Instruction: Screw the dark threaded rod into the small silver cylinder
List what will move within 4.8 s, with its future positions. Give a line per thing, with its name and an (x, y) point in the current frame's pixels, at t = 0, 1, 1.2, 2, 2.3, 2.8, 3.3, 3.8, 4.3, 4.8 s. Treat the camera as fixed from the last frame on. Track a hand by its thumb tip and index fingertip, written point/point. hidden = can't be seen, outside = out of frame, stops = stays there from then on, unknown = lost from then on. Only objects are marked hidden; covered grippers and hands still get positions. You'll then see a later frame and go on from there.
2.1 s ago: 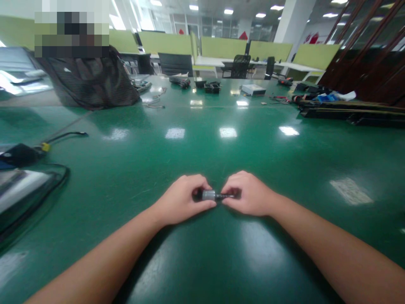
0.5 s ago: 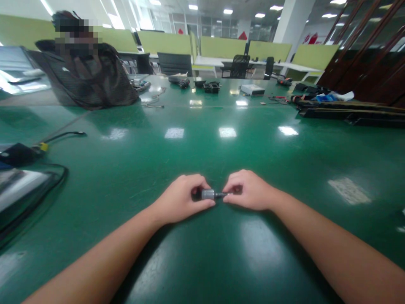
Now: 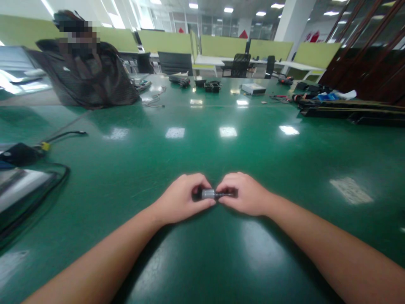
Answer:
small silver cylinder: (208, 194) (209, 195) (208, 195) (208, 195) (208, 195) (207, 195) (207, 195) (207, 192) (204, 187) (205, 189)
dark threaded rod: (224, 194) (225, 195) (225, 195) (225, 195) (226, 195) (231, 194) (237, 191) (236, 189) (230, 186) (225, 187)
left hand: (214, 202)/(209, 195) (213, 203)/(209, 196) (213, 205)/(209, 196) (213, 204)/(209, 196) (213, 204)/(209, 196) (212, 203)/(208, 196) (213, 203)/(208, 196) (213, 201)/(207, 194) (212, 194)/(207, 187) (212, 197)/(208, 189)
right hand: (221, 200)/(218, 197) (220, 201)/(218, 200) (221, 201)/(219, 199) (222, 201)/(223, 199) (225, 201)/(225, 198) (232, 198)/(232, 195) (235, 196)/(235, 193) (234, 195)/(226, 190) (229, 193)/(227, 191) (225, 194)/(223, 189)

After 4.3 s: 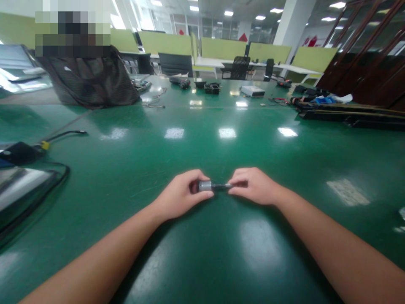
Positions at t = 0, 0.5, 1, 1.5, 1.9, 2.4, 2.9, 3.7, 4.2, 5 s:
small silver cylinder: (205, 187) (206, 188) (207, 193) stops
dark threaded rod: (230, 186) (226, 187) (224, 193) (224, 194) (225, 193) (225, 193) (225, 193) (226, 194) (227, 194) (233, 192)
left hand: (213, 193)/(208, 186) (213, 196)/(208, 189) (211, 200)/(209, 195) (213, 200)/(210, 194) stops
right hand: (229, 193)/(227, 191) (225, 193)/(223, 189) (222, 198)/(218, 194) (219, 199)/(216, 196) (218, 198)/(217, 197) (219, 198)/(217, 196) (220, 198)/(219, 197) (224, 199)/(223, 198) (227, 198)/(226, 197) (235, 196)/(234, 195)

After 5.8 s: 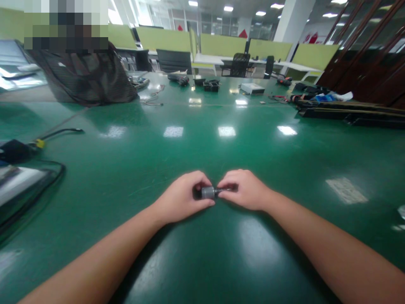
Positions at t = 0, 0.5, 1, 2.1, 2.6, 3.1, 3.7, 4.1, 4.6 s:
dark threaded rod: (223, 190) (224, 192) (224, 193) (225, 192) (227, 191) (234, 190) (225, 190) (230, 186) (223, 190)
right hand: (221, 195)/(219, 192) (221, 197)/(216, 193) (221, 198)/(217, 195) (224, 198)/(222, 196) (227, 196)/(226, 195) (235, 196)/(234, 193) (227, 193)/(225, 190) (232, 191)/(226, 185) (218, 195)/(213, 188)

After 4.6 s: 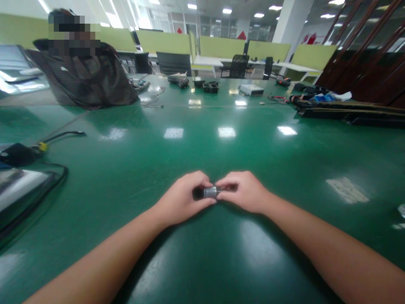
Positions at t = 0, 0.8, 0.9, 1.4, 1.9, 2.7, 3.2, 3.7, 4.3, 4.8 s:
dark threaded rod: (223, 191) (222, 191) (223, 192) (221, 192) (223, 192) (224, 193) (224, 193) (226, 191) (241, 186) (223, 192)
right hand: (218, 196)/(214, 189) (220, 196)/(215, 194) (220, 196)/(215, 194) (217, 196)/(216, 195) (219, 197)/(218, 196) (222, 198)/(221, 196) (223, 197)/(221, 194) (227, 196)/(225, 194) (241, 191)/(239, 188) (221, 198)/(218, 195)

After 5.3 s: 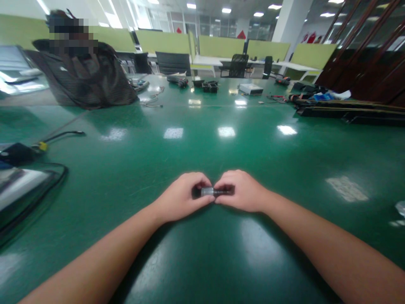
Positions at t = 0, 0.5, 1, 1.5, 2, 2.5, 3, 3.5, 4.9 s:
dark threaded rod: (222, 193) (222, 192) (222, 193) (222, 192) (225, 192) (239, 183) (227, 192) (223, 192) (222, 193)
right hand: (216, 201)/(215, 194) (217, 196)/(215, 195) (218, 197)/(216, 196) (221, 197)/(218, 197) (226, 196)/(224, 194) (239, 190)/(237, 187) (228, 197)/(227, 195) (221, 198)/(215, 193) (218, 199)/(218, 198)

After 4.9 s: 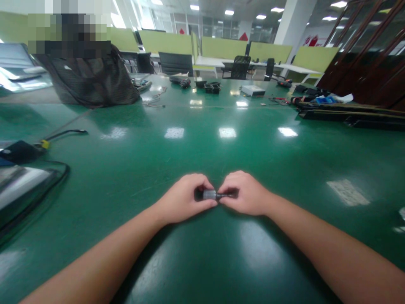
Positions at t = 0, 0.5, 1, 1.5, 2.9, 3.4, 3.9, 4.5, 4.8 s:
right hand: (221, 200)/(220, 200) (224, 201)/(222, 200) (225, 201)/(225, 199) (229, 196)/(230, 195) (222, 198)/(216, 194) (219, 198)/(217, 197) (221, 199)/(217, 198) (223, 199)/(220, 198) (222, 200)/(222, 198)

